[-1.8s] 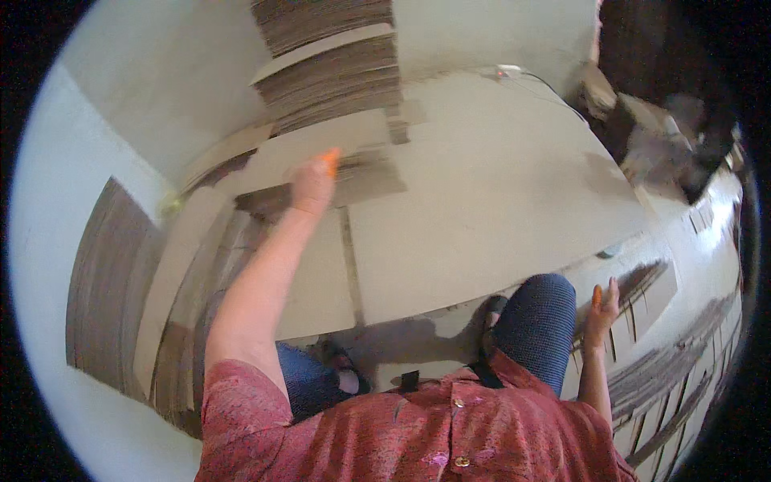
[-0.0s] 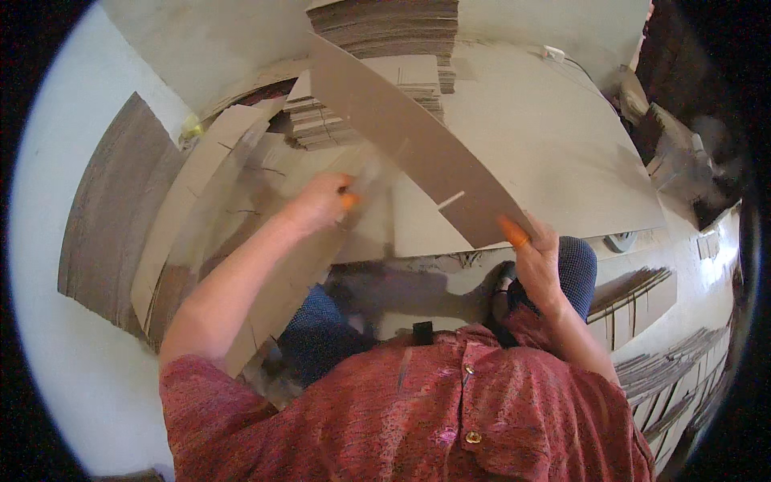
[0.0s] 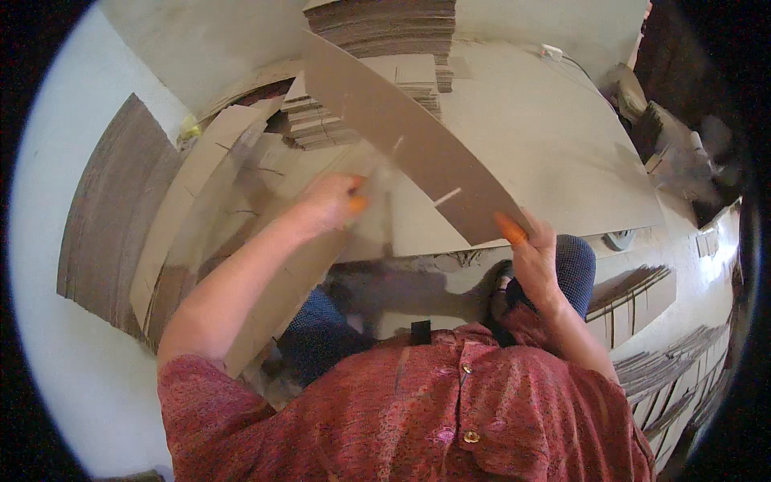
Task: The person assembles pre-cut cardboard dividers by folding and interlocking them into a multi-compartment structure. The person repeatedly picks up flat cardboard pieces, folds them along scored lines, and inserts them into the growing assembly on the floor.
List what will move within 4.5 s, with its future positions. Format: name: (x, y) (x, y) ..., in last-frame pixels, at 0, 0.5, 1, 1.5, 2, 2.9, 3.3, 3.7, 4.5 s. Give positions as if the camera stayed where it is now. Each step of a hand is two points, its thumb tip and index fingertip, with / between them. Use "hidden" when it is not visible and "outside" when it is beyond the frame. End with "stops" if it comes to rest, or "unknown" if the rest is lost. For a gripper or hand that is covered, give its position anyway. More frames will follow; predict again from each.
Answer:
short slotted cardboard strip: (413, 142) (450, 194) (451, 192) (456, 215) (464, 207) (509, 159) (519, 132) (523, 118) hidden
long slotted cardboard strip: (301, 265) (411, 291) (418, 286) (422, 302) (429, 299) (441, 273) (464, 233) (468, 224) (459, 230)
long slotted cardboard strip: hidden (195, 195) (308, 261) (396, 288) (394, 289) (434, 232) (456, 193) (463, 180) (473, 188)
long slotted cardboard strip: hidden hidden (189, 202) (189, 202) (283, 262) (420, 194) (443, 169) (451, 160) (431, 184)
short slotted cardboard strip: (392, 69) (392, 69) (392, 69) (392, 69) (392, 69) (392, 69) (377, 60) (355, 66) (543, 93)
left hand: (370, 204)/(363, 200) (446, 229)/(440, 209) (335, 203)/(332, 202) (418, 221)/(413, 223) (338, 222)/(330, 216) (395, 121)/(381, 101) (410, 99)/(402, 73) (384, 90)/(375, 87) (429, 196)/(423, 181)
right hand: (499, 220)/(494, 214) (508, 238)/(512, 231) (477, 206)/(479, 198) (489, 221)/(486, 215) (491, 220)/(475, 181) (535, 177)/(521, 149) (546, 144)/(533, 122) (537, 124)/(544, 106) (605, 176)/(605, 161)

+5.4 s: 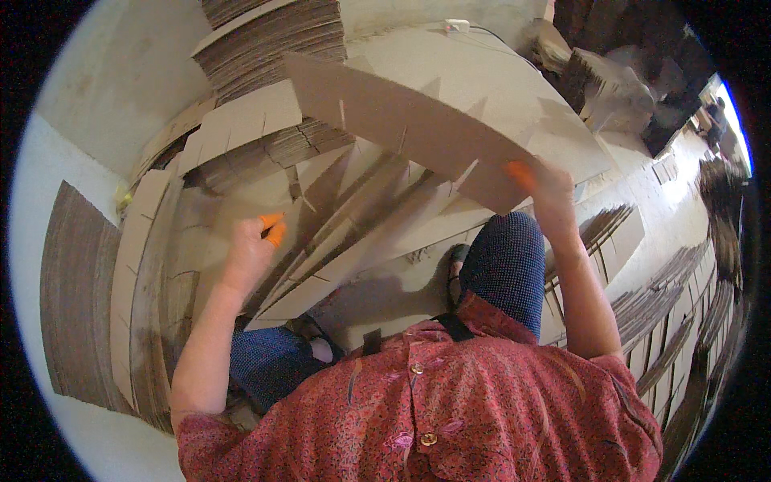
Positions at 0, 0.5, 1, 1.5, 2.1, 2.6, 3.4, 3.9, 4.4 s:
long slotted cardboard strip: (343, 223) (343, 223) (343, 223) (353, 240) (345, 225) (345, 225) (345, 225) (345, 225) (342, 233)
long slotted cardboard strip: (301, 211) (295, 211) (301, 195) (290, 218) (304, 199) (281, 215) stops
short slotted cardboard strip: (410, 127) (416, 127) (410, 146) (418, 163) (416, 169) (407, 151) (398, 149) stops
short slotted cardboard strip: (243, 124) (243, 124) (243, 124) (243, 124) (243, 124) (245, 119) (361, 174) (366, 191) (375, 194)
left hand: (284, 229)/(281, 218) (274, 227)/(272, 214) (328, 206)/(318, 184) (374, 196)/(365, 197) (329, 169)/(318, 169) (282, 131)/(273, 119) (273, 137)/(269, 131) (289, 159)/(277, 153) (346, 227)/(341, 216)
right hand: (515, 170)/(509, 163) (516, 174)/(512, 167) (490, 193)/(489, 186) (493, 211)/(492, 208) (496, 215)/(497, 216) (482, 183)/(486, 180) (480, 204)/(474, 194) (463, 226)/(459, 208) (476, 229)/(454, 200)

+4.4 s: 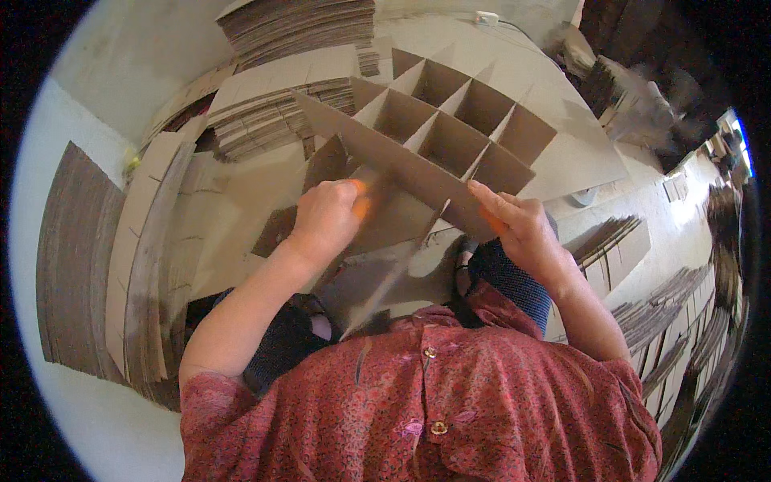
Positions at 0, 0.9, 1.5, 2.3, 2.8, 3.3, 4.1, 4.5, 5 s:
long slotted cardboard strip: (361, 205) (373, 163) stops
long slotted cardboard strip: (316, 172) (329, 173) (336, 159) (317, 144) (317, 144) (317, 144) (317, 144) (317, 144) (352, 127)
short slotted cardboard strip: (404, 166) (397, 148) (402, 140) (433, 111) (426, 112) stops
short slotted cardboard strip: (283, 72) (283, 72) (283, 72) (271, 81) (268, 85) (381, 120) (388, 155) (379, 157) (386, 175)
left hand: (362, 202)/(358, 191) (332, 165)/(325, 160) (353, 169)/(333, 171) (311, 91)/(305, 83) (299, 83)/(303, 71) (288, 105)/(286, 98) (305, 137)/(301, 134) (306, 146)/(298, 134) (323, 167)/(330, 147)
right hand: (495, 215)/(477, 184) (455, 174)/(423, 142) (451, 165)/(422, 139) (457, 122)/(442, 100) (439, 102)/(430, 95) (497, 161)/(488, 146) (473, 192)/(469, 185) (467, 190)/(474, 140) (424, 176)/(390, 149)

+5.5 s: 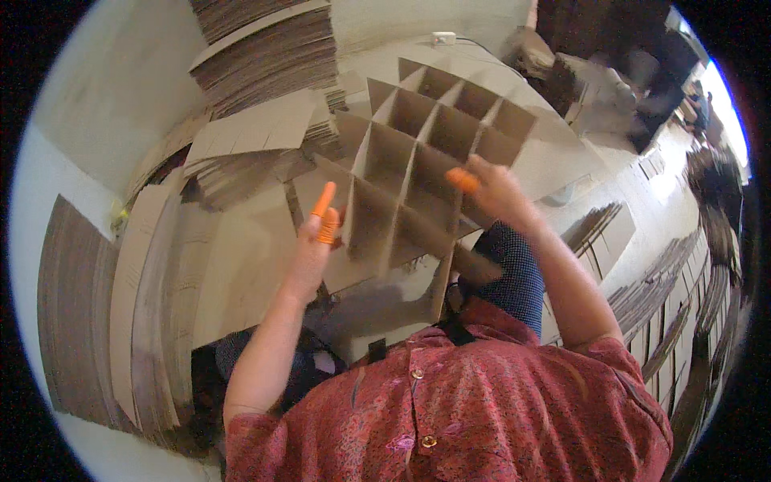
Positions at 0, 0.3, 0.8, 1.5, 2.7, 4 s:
short slotted cardboard strip: (251, 130) (251, 130) (251, 130) (255, 131) (362, 213) (321, 207)
long slotted cardboard strip: hidden hidden hidden hidden (125, 309) (336, 324)
left hand: (333, 212)/(331, 192) (418, 224)/(419, 203) (367, 250)/(372, 238) (276, 141)/(278, 131) (147, 269)/(137, 268) (357, 271)/(344, 278)
right hand: (453, 178)/(473, 170) (453, 216)/(453, 186) (631, 234)/(654, 210) (552, 277)/(567, 279) (431, 252)/(426, 253) (421, 236)/(424, 237)

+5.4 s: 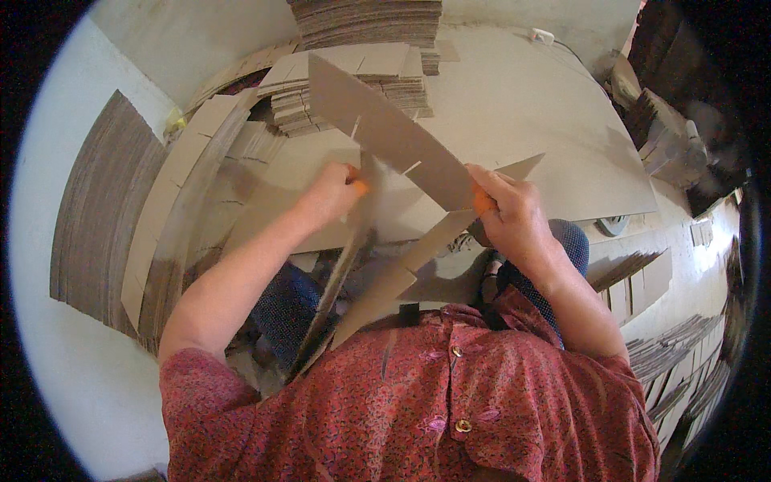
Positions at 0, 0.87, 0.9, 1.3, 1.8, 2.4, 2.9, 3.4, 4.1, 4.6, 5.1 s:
short slotted cardboard strip: (398, 139) (407, 161) (406, 155) (419, 180) (413, 174) (419, 172) (435, 175) (503, 127) (509, 93) (556, 131) (556, 131)
long slotted cardboard strip: (410, 265) (409, 283) (409, 283) (397, 294) (402, 289) (408, 293) (416, 290) (448, 248) (444, 216) (432, 219) (432, 219)
long slotted cardboard strip: (343, 265) (346, 258) (346, 254) (333, 258) (346, 269) (378, 252) (400, 242) (435, 206) (430, 181) stops
long slotted cardboard strip: (169, 199) (169, 199) (169, 199) (169, 199) (197, 196) (319, 248) (332, 235) (412, 186) (426, 151) (432, 155) (410, 169)
short slotted cardboard strip: (349, 59) (349, 59) (349, 59) (349, 59) (349, 59) (349, 59) (349, 59) (338, 62) (313, 69) (351, 80) (524, 74)
left hand: (364, 184)/(364, 185) (384, 197)/(383, 198) (383, 196)/(382, 197) (318, 155)/(301, 130) (230, 169)/(226, 173) (357, 180)/(338, 190) (385, 173)/(361, 183) (389, 90)/(375, 63) (337, 81)/(335, 78) (399, 84)/(405, 66) (405, 172)/(401, 165)
right hand: (479, 197)/(469, 174) (470, 189)/(458, 172) (470, 187)/(458, 170) (457, 188)/(441, 160) (450, 190)/(442, 166) (471, 192)/(470, 184) (481, 191)/(477, 185) (533, 138)/(530, 132) (520, 104)/(528, 86) (527, 118)/(509, 120) (603, 166)/(599, 150)

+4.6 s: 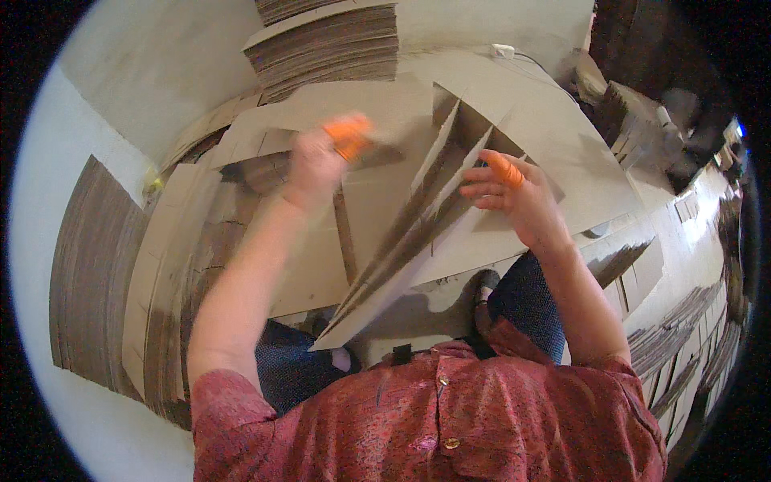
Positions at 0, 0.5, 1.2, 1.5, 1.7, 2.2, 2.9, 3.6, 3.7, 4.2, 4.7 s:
long slotted cardboard strip: (404, 211) (383, 225) (364, 215) (367, 214) (367, 214) (367, 214) (372, 240) (363, 206) stops
short slotted cardboard strip: (313, 142) (488, 111) (470, 180) (470, 179) (468, 181) (469, 191) (462, 188) (471, 171) stops
short slotted cardboard strip: hidden (291, 126) (291, 126) (291, 126) (291, 126) (291, 126) (291, 126) (278, 124) (286, 119) (445, 150) (441, 193)
left hand: (362, 141)/(365, 121) (378, 228)/(375, 221) (341, 231)/(339, 216) (422, 214)/(415, 191) (432, 218)/(422, 210) (436, 222)/(428, 216) (387, 194)/(372, 196) (306, 136)/(304, 125) (313, 126)/(315, 115) (338, 138)/(319, 111) (335, 160)/(333, 156)
right hand: (496, 159)/(477, 162) (579, 189)/(573, 173) (547, 229)/(544, 223) (539, 238)/(538, 232) (538, 244)/(536, 239) (533, 254)/(533, 245) (541, 240)/(526, 209) (532, 195)/(532, 167) (525, 186)/(533, 158) (552, 194)/(541, 180) (529, 242)/(526, 239)

